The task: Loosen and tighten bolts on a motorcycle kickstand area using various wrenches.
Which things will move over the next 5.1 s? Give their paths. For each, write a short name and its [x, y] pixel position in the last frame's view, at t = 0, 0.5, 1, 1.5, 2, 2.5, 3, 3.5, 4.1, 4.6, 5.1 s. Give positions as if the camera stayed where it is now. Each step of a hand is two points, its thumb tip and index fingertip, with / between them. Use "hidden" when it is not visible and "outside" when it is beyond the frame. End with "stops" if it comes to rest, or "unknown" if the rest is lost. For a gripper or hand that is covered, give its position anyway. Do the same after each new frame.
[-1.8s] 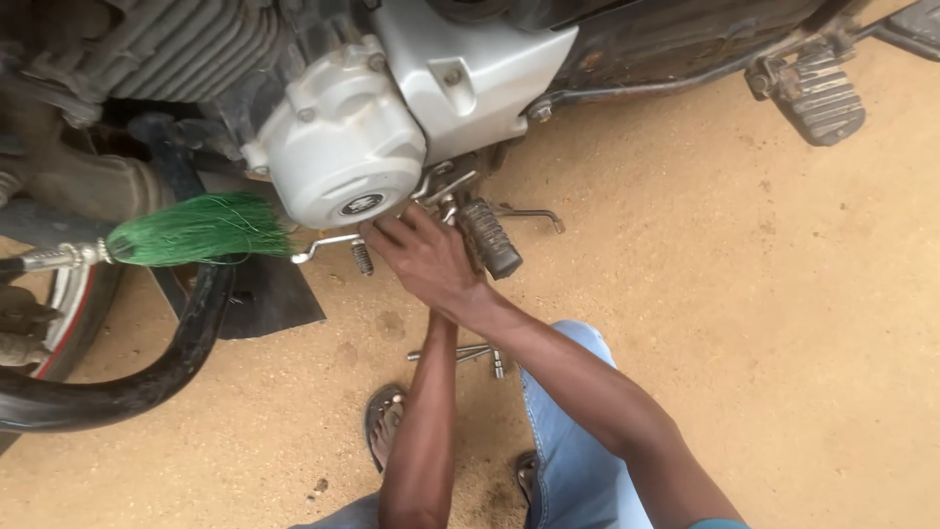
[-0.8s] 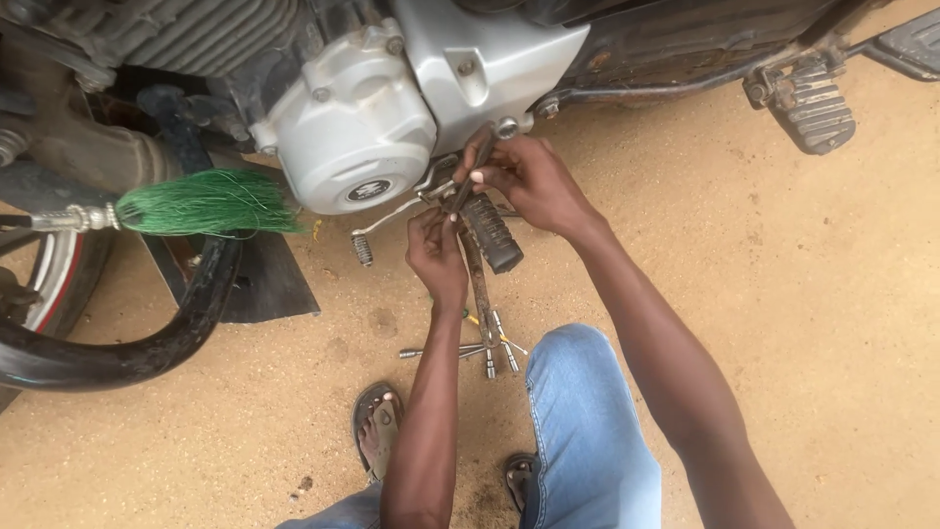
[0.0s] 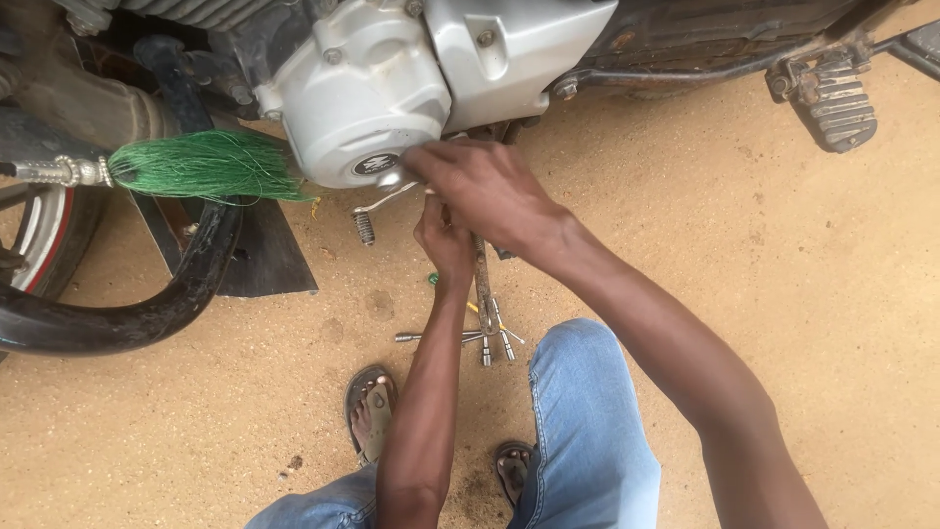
silver offset ring spanner: [411, 179] [405, 217] [413, 212] [392, 231] [388, 239] [390, 233] [395, 232] [388, 223] [427, 180] [428, 180] [403, 211]
left hand: [459, 197]/[458, 195] [441, 201]/[427, 192] [458, 204]/[464, 208] [460, 200]/[463, 197] [458, 201]/[459, 199] [456, 202]/[449, 190] [458, 201]/[452, 191] [438, 208]/[437, 193] [463, 211]/[462, 209] [457, 195]/[454, 189] [455, 183]/[451, 172]
right hand: [433, 175]/[410, 163] [412, 216]/[392, 199] [306, 271]/[309, 240] [275, 278]/[297, 266] [320, 283]/[311, 271] [358, 282]/[316, 269] [357, 279]/[328, 271] [335, 255]/[317, 249] [422, 187]/[398, 169] [430, 175]/[405, 166] [399, 198]/[354, 206]

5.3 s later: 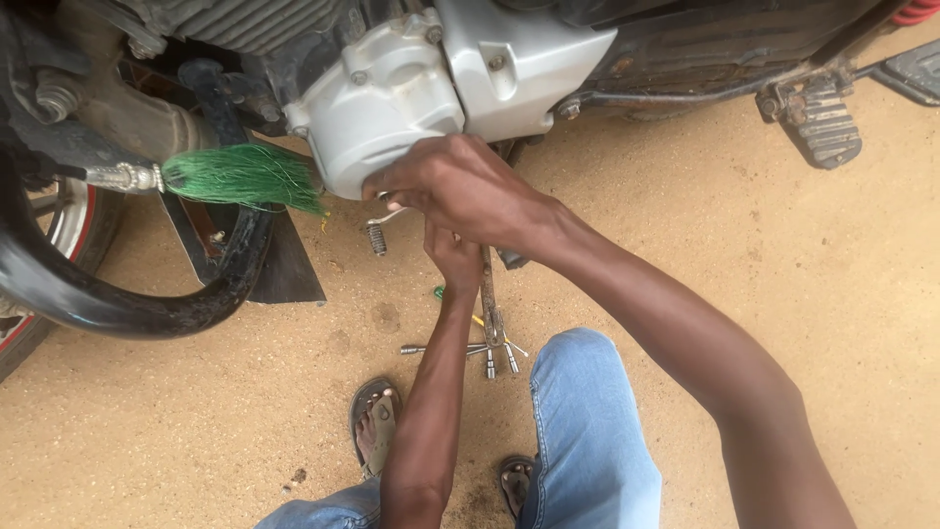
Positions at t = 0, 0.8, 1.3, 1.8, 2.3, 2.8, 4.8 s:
silver offset ring spanner: [411, 198] [410, 228] [409, 241] [404, 248] [408, 251] [414, 238] hidden
left hand: [477, 209]/[465, 197] [449, 209]/[410, 231] [472, 214]/[470, 207] [460, 224]/[458, 211] [456, 226]/[451, 214] [454, 222]/[449, 206] [420, 261]/[399, 233]
right hand: [424, 189]/[385, 197] [403, 244]/[366, 230] [357, 290]/[337, 273] [364, 292]/[362, 286] [370, 295]/[364, 290] [365, 284]/[337, 274] [397, 263]/[364, 268]

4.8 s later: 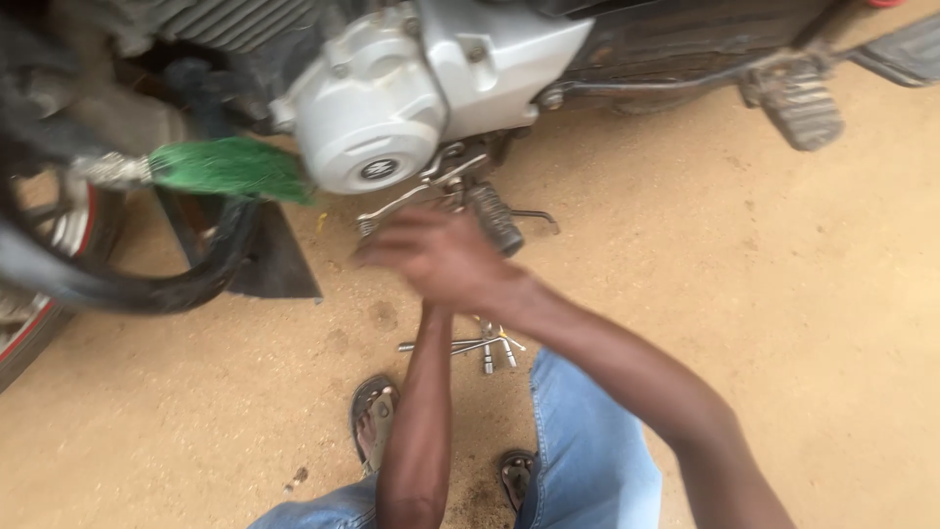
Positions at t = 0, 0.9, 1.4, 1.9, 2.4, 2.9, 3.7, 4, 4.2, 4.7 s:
silver offset ring spanner: hidden hidden [414, 202] [412, 224] [403, 228] [404, 246] [371, 299] [406, 292] [399, 271] [408, 244]
left hand: [416, 258]/[396, 232] [565, 218]/[563, 204] [461, 218]/[457, 206] [462, 224]/[456, 219] [466, 216]/[464, 212] [463, 228]/[454, 217] [390, 280]/[402, 274] [411, 295]/[422, 291] [387, 295]/[379, 292] [368, 271]/[370, 260]
right hand: [390, 253]/[359, 257] [356, 222]/[312, 224] [406, 199]/[382, 189] [371, 242]/[333, 238] [350, 256]/[325, 244] [347, 282]/[340, 267] [433, 300]/[431, 289] [433, 267]/[419, 267] [438, 241]/[427, 244] [452, 218]/[442, 216]

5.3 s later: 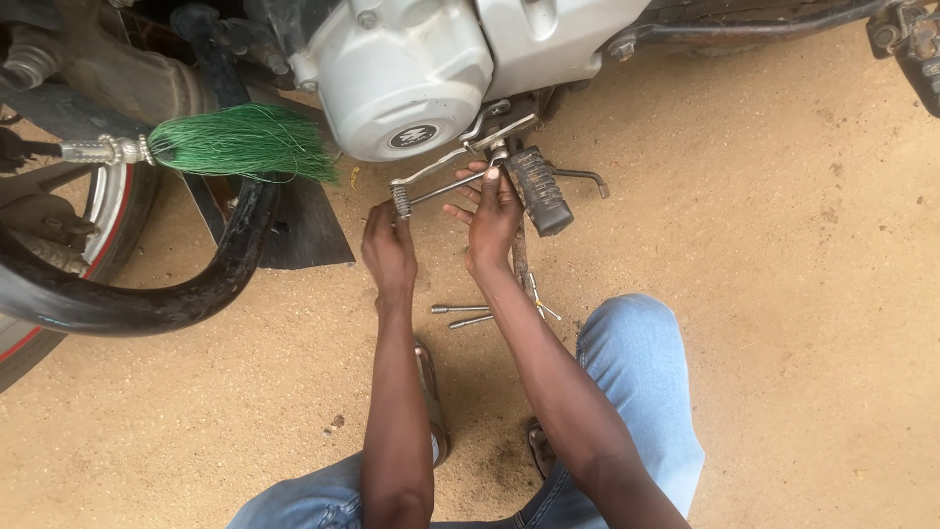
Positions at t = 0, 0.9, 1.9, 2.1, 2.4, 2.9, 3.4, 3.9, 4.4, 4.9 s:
silver offset ring spanner: [444, 190] [453, 201] [436, 205] [437, 207] [433, 206] [425, 209] [419, 202] [433, 203] [444, 205] [447, 203]
left hand: [399, 211]/[398, 202] [416, 228]/[412, 227] [413, 226]/[401, 230] [408, 224]/[396, 227] [410, 229]/[399, 230] [405, 230]/[390, 232] [395, 222]/[374, 229] [413, 227]/[406, 231] [425, 222]/[416, 230] [428, 222]/[422, 226]
right hand: [491, 169]/[469, 166] [474, 180]/[469, 163] [468, 181]/[457, 167] [468, 181]/[454, 171] [461, 180]/[445, 176] [460, 182]/[454, 176] [450, 174]/[441, 176] [448, 178]/[443, 180] [453, 181]/[451, 185] [447, 184]/[447, 190]

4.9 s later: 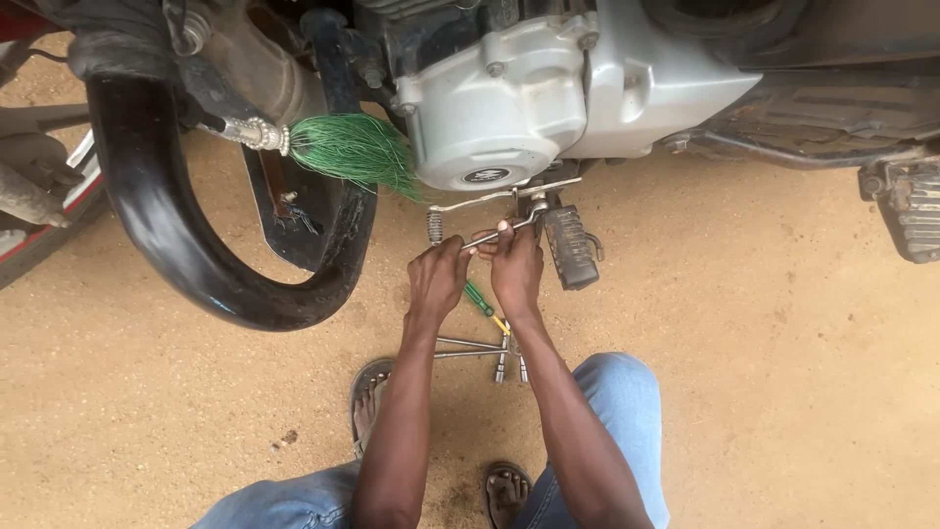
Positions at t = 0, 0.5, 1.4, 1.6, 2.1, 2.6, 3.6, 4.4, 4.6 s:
silver offset ring spanner: [492, 235] [504, 223] [455, 268] [452, 291] [469, 319] [714, 372] [584, 423] [500, 321] [496, 287]
left hand: [465, 248]/[458, 250] [492, 230]/[492, 232] [438, 299]/[440, 295] [439, 316]/[437, 312] [465, 341]/[468, 338] [595, 336]/[598, 321] [435, 252]/[439, 222] [457, 237]/[464, 210] [459, 237]/[462, 208]
right hand: [502, 218]/[497, 223] [504, 219]/[507, 215] [529, 280]/[599, 215] [541, 278]/[599, 217] [579, 333]/[621, 290] [715, 367]/[698, 357] [602, 415]/[574, 413] [510, 320]/[490, 315] [511, 277]/[488, 273]

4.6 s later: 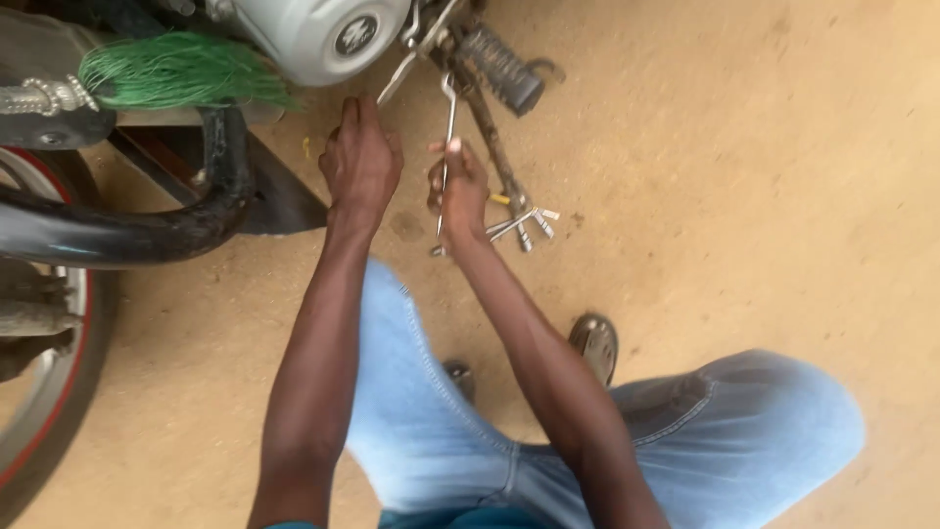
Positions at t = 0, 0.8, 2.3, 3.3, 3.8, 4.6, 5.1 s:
silver offset ring spanner: [446, 165] [425, 127] [415, 143] [403, 130] [407, 111] [427, 125] [412, 126]
left hand: [385, 139]/[369, 109] [384, 136]/[372, 106] [373, 133]/[361, 103] [351, 110]/[352, 103] [359, 114]/[364, 118] [414, 141]/[425, 133] [391, 158]/[404, 162]
right hand: [453, 146]/[430, 155] [436, 115]/[411, 122] [431, 127]/[409, 136] [420, 105]/[403, 113] [421, 100]/[398, 110] [424, 118]/[412, 121] [405, 124]/[394, 123]

